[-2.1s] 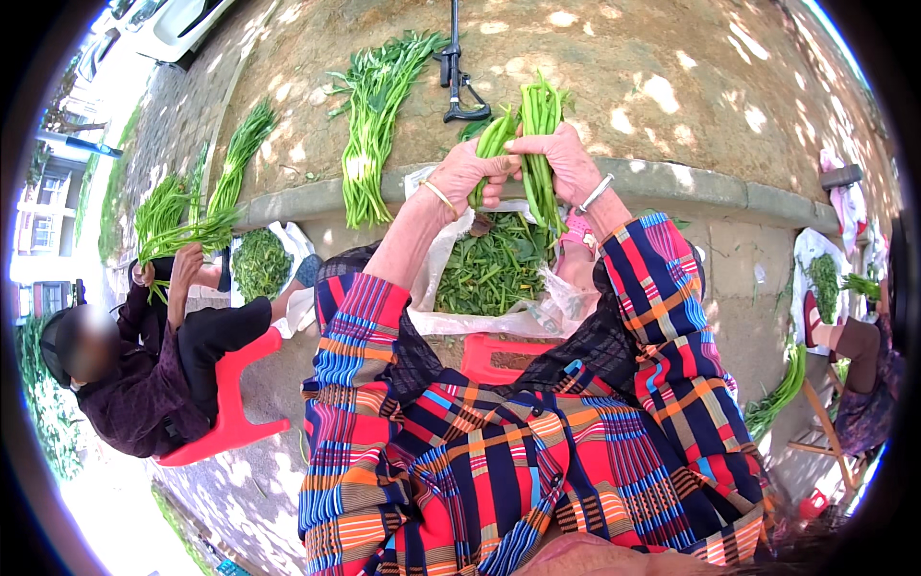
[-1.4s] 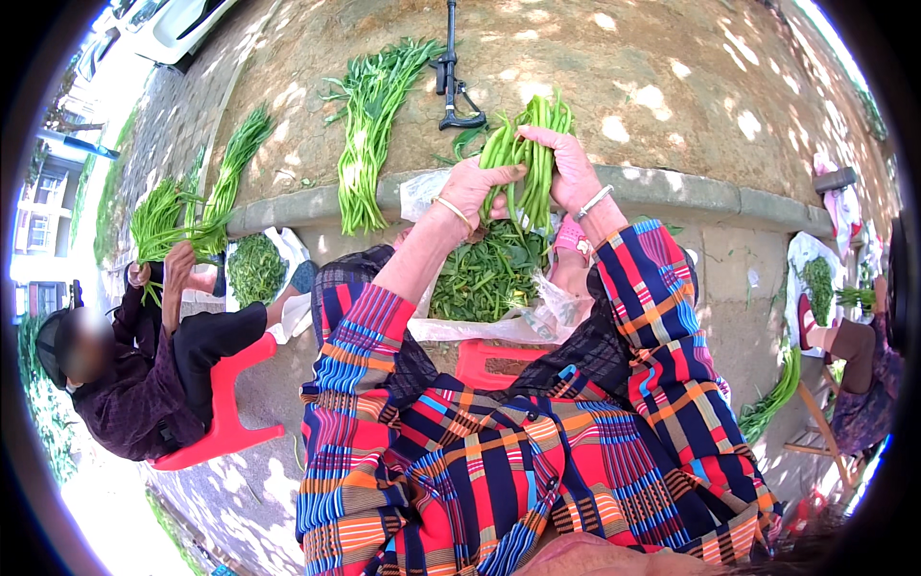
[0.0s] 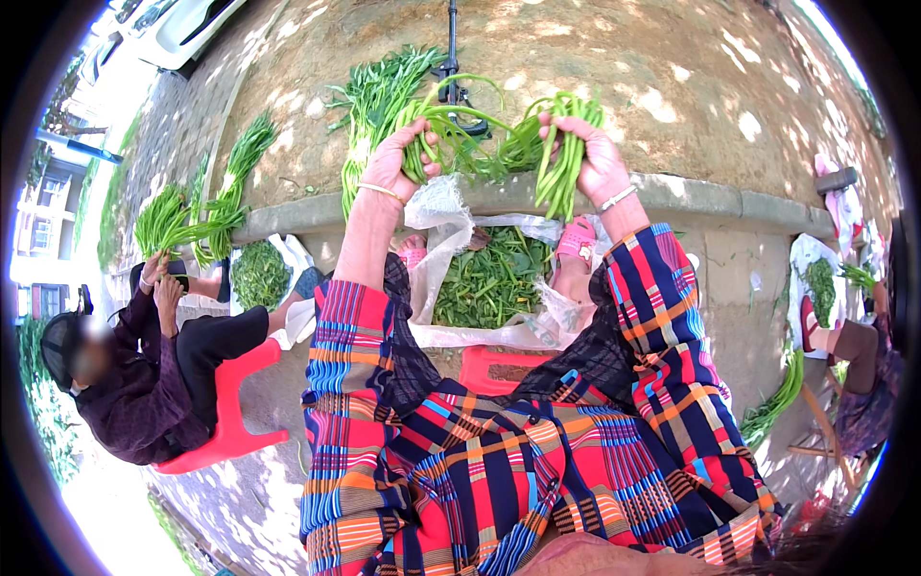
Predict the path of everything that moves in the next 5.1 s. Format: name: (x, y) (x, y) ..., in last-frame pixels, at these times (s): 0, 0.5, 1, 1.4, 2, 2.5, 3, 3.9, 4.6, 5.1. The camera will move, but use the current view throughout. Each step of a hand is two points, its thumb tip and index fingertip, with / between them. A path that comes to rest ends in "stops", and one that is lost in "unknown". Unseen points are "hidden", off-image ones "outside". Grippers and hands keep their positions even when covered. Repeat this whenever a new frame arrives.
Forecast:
bunch of green water spinach stems: (417, 137) (461, 146) (483, 149) (492, 155) (482, 147) (502, 167) (502, 176) (497, 158) (468, 144) (465, 143)
bunch of green water spinach stems: (566, 151) (553, 156) (549, 156) (546, 158) (548, 158) (550, 161) (546, 170) (536, 172) (549, 174) (522, 178)
left hand: (420, 120)/(428, 126) (466, 139)/(476, 143) (501, 150)/(506, 151) (512, 157)/(519, 150) (495, 156)/(500, 154) (521, 181)/(519, 181) (523, 181)/(524, 180) (524, 162)/(520, 158) (473, 136)/(476, 142) (474, 135)/(478, 140)
right hand: (559, 121)/(551, 117) (541, 129)/(531, 126) (531, 134)/(521, 132) (527, 141)/(518, 138) (530, 136)/(526, 137) (528, 137)/(530, 138) (519, 145)/(525, 146) (520, 143)/(516, 150) (528, 143)/(524, 151) (490, 176)/(489, 176)

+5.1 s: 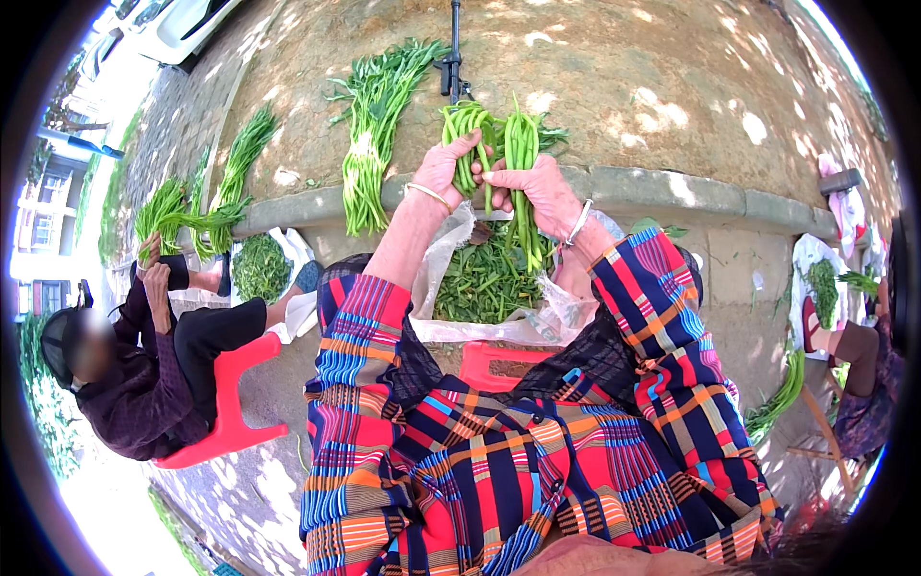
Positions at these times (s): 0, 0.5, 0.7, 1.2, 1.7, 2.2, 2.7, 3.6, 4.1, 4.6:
bunch of green water spinach stems: (465, 140) (485, 157) (486, 162) (450, 128) (481, 148) (460, 144) (456, 149) (479, 161) (480, 157) (493, 162)
left hand: (475, 132)/(479, 136) (495, 149)/(507, 159) (496, 156)/(508, 168) (446, 122)/(456, 129) (507, 156)/(502, 156) (470, 137)/(471, 142) (465, 132)/(473, 144) (496, 160)/(495, 164) (501, 157)/(503, 148) (520, 180)/(519, 156)
right hand: (490, 174)/(489, 174) (497, 173)/(503, 172) (497, 177)/(502, 171) (509, 151)/(504, 153) (489, 186)/(487, 181) (498, 167)/(499, 170) (484, 189)/(487, 183) (495, 177)/(498, 177) (521, 131)/(504, 142) (528, 132)/(513, 150)

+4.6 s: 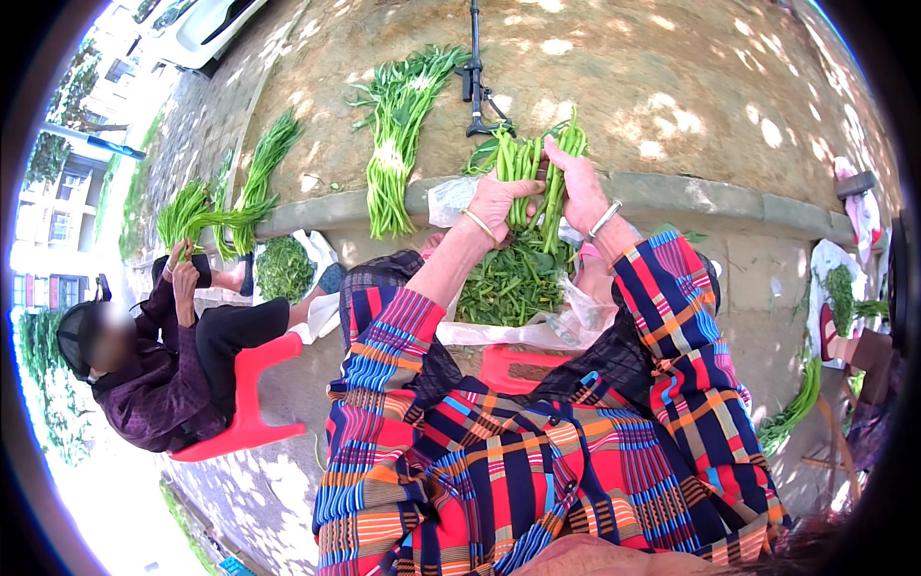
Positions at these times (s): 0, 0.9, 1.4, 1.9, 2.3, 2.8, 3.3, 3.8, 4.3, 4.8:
bunch of green water spinach stems: (515, 167) (487, 149) (491, 167) (498, 167) (497, 164) (508, 169) (469, 126) (503, 153) (508, 158) (498, 153)
bunch of green water spinach stems: (557, 176) (542, 182) (547, 185) (548, 181) (545, 179) (544, 177) (554, 176) (540, 180) stops
left hand: (541, 185)/(541, 161) (498, 159)/(499, 151) (513, 168)/(516, 167) (510, 163)/(524, 167) (511, 157)/(524, 163) (518, 164)/(529, 174) (470, 132)/(484, 129) (520, 164)/(521, 156) (527, 170)/(525, 152) (518, 170)/(514, 154)
right hand: (549, 137)/(534, 155) (508, 182)/(510, 186) (517, 182)/(522, 184) (518, 175)/(523, 178) (513, 179)/(520, 180) (514, 182)/(517, 183) (546, 130)/(526, 145) (538, 135)/(515, 150) (539, 137)/(513, 145) (529, 152)/(517, 162)

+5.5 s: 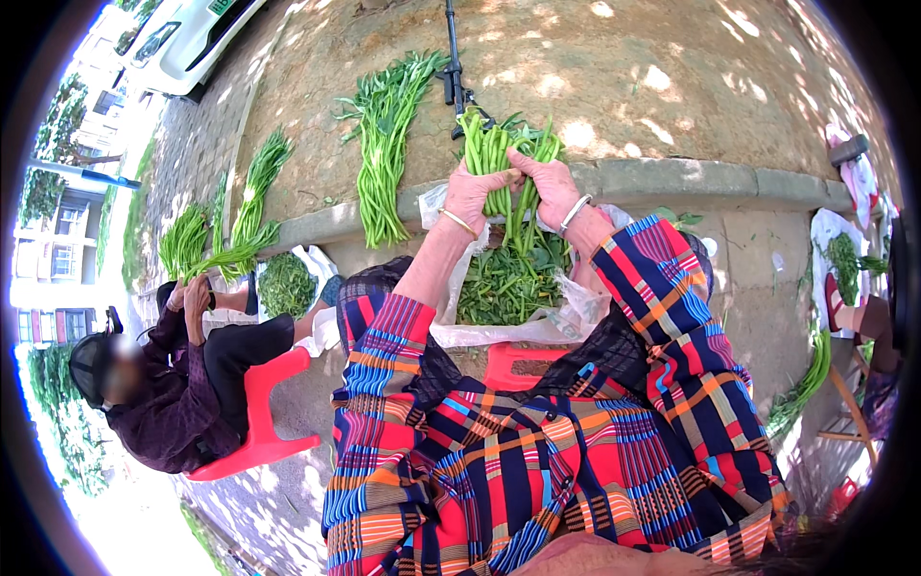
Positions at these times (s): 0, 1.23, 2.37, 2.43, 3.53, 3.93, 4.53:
bunch of green water spinach stems: (486, 158) (466, 157) (464, 159) (465, 158) (478, 166) stops
bunch of green water spinach stems: (531, 179) (527, 185) (520, 194) (520, 194) (531, 186) (532, 184) (527, 190)
left hand: (515, 173)/(506, 151) (486, 165)/(478, 142) (480, 160)/(469, 144) (478, 157)/(472, 145) (506, 175)/(501, 161) (511, 189)/(502, 165) (514, 181)/(509, 174)
right hand: (512, 150)/(513, 160) (501, 168)/(502, 173) (488, 194)/(494, 188) (490, 189)/(496, 186) (506, 173)/(500, 173) (504, 172)/(504, 171) (498, 178)/(501, 181)

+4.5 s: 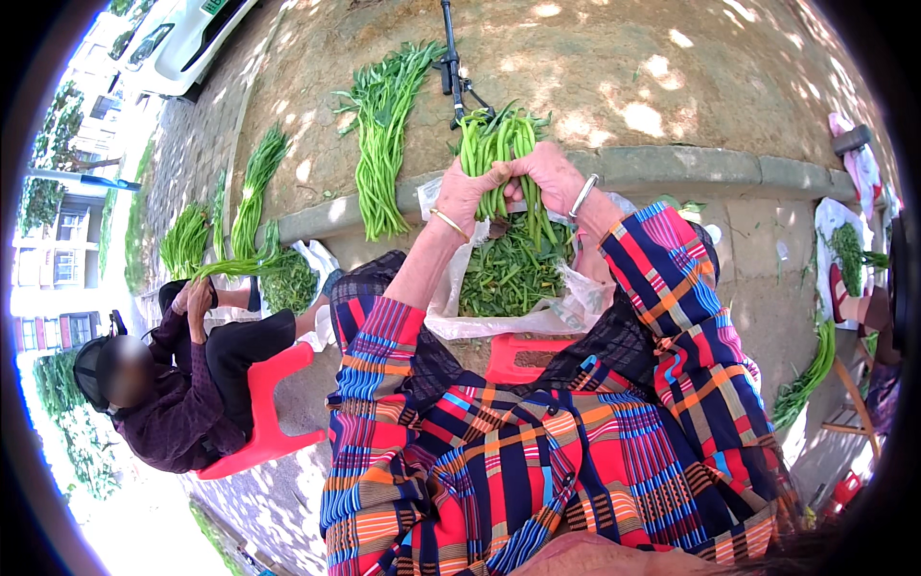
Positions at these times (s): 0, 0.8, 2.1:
left hand: (514, 167)/(509, 159) (509, 165)/(508, 151) (489, 156)/(476, 137)
right hand: (497, 164)/(501, 167) (515, 132)/(511, 159) (489, 181)/(495, 180)

